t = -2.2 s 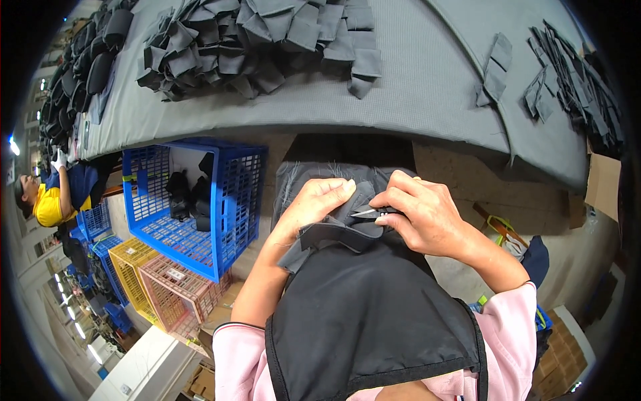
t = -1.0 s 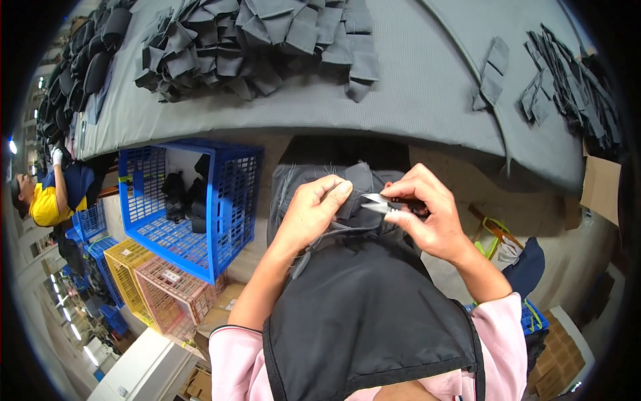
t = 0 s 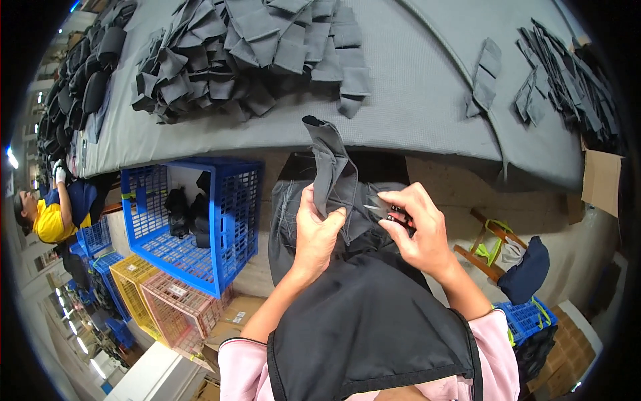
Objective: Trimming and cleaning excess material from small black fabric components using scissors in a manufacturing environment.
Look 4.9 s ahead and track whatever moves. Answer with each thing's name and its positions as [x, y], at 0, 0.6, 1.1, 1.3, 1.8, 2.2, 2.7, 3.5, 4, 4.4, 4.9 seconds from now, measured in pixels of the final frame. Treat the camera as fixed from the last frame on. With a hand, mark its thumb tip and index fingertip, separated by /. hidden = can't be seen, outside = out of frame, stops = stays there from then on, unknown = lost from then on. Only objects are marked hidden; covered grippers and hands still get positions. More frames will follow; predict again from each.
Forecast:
dark grey fabric strip: [335, 180] [331, 173] [330, 174] [330, 172] [340, 173] [338, 171] [309, 171] [313, 180] [312, 179] [317, 180] [320, 183]
small thread snips: [391, 214] [367, 215] [374, 214] [376, 211] [370, 209] [378, 208] [373, 190] [350, 236] [346, 234] [351, 209] [353, 214]
left hand: [344, 211]/[333, 180] [343, 205]/[326, 178] [343, 206]/[327, 180] [343, 206]/[327, 180] [348, 210]/[332, 184] [348, 209]/[333, 182] [320, 183]/[322, 165] [289, 172]/[325, 163] [290, 175]/[325, 166] [300, 186]/[319, 174] [308, 184]/[327, 170]
right hand: [384, 222]/[383, 195] [370, 225]/[367, 200] [370, 223]/[370, 202] [374, 222]/[375, 202] [374, 218]/[376, 200] [377, 218]/[377, 203] [366, 200]/[366, 184] [352, 242]/[354, 227] [350, 241]/[348, 227] [351, 216]/[355, 201] [355, 219]/[357, 207]

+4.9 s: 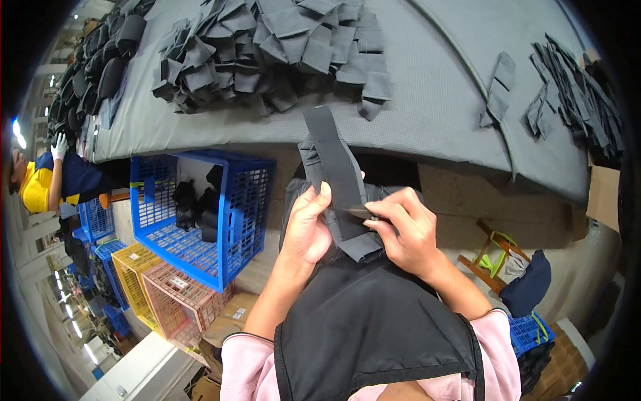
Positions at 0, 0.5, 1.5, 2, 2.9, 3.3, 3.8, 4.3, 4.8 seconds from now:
dark grey fabric strip: [339, 182] [335, 182] [340, 186] [343, 189] [357, 185] [356, 183] [308, 197] [317, 201] [325, 202]
small thread snips: [369, 214] [391, 210] [379, 212] [388, 205] [398, 200] [393, 201] [354, 237] [348, 236] [337, 241]
left hand: [327, 182]/[345, 170] [320, 180]/[340, 170] [325, 182]/[345, 176] [329, 193]/[342, 176] [343, 188]/[356, 183] [342, 189]/[354, 180] [303, 187]/[311, 193] [315, 192]/[326, 216] [322, 200]/[339, 222]
right hand: [370, 219]/[374, 207] [386, 216]/[393, 202] [385, 219]/[387, 208] [370, 206]/[378, 194] [380, 202]/[387, 205] [375, 205]/[386, 207] [346, 231]/[351, 225] [346, 242]/[341, 226] [340, 247]/[332, 233]

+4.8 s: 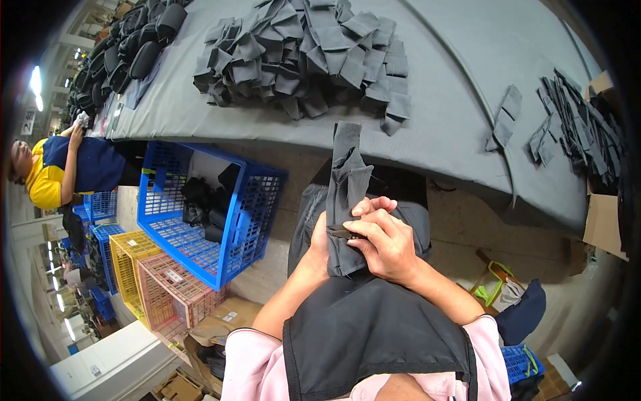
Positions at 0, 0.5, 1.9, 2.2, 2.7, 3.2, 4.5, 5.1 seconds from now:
dark grey fabric strip: [347, 196] [346, 198] [372, 198] [375, 197] [372, 204] [376, 207] [345, 189] [351, 190]
small thread snips: [353, 235] [352, 233] [404, 205] [415, 198] [418, 200] [393, 192] [363, 241] [401, 203]
left hand: [343, 195]/[357, 216] [343, 202]/[366, 207] [359, 187]/[378, 182] [365, 186]/[383, 184] [359, 190]/[377, 191] [363, 196]/[385, 193] [318, 162]/[341, 159] [340, 180]/[353, 170]
right hand: [353, 242]/[350, 225] [355, 237]/[353, 223] [384, 209]/[386, 204] [410, 203]/[419, 182] [411, 204]/[418, 186] [400, 201]/[398, 181] [364, 247]/[369, 234] [391, 212]/[401, 185]

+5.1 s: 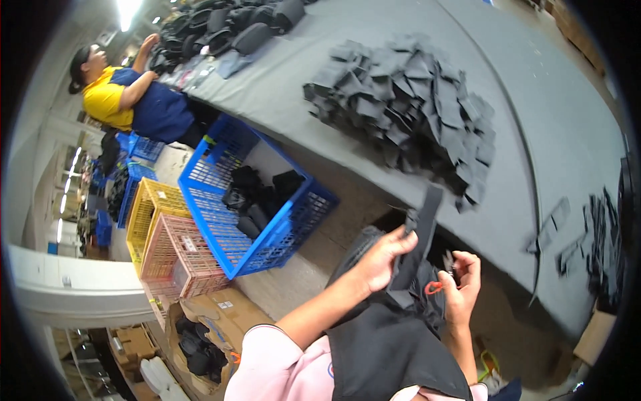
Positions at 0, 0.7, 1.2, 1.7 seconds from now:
dark grey fabric strip: [417, 245] [429, 268] [425, 268] [445, 249]
small thread snips: [451, 269] [473, 241] [466, 246] [475, 251]
left hand: [413, 233]/[423, 228] [436, 256]/[442, 233] [438, 263]/[443, 236] [433, 265]/[441, 240]
right hand: [440, 274]/[456, 255] [462, 241]/[474, 232] [461, 249]/[467, 242] [475, 252]/[471, 248]

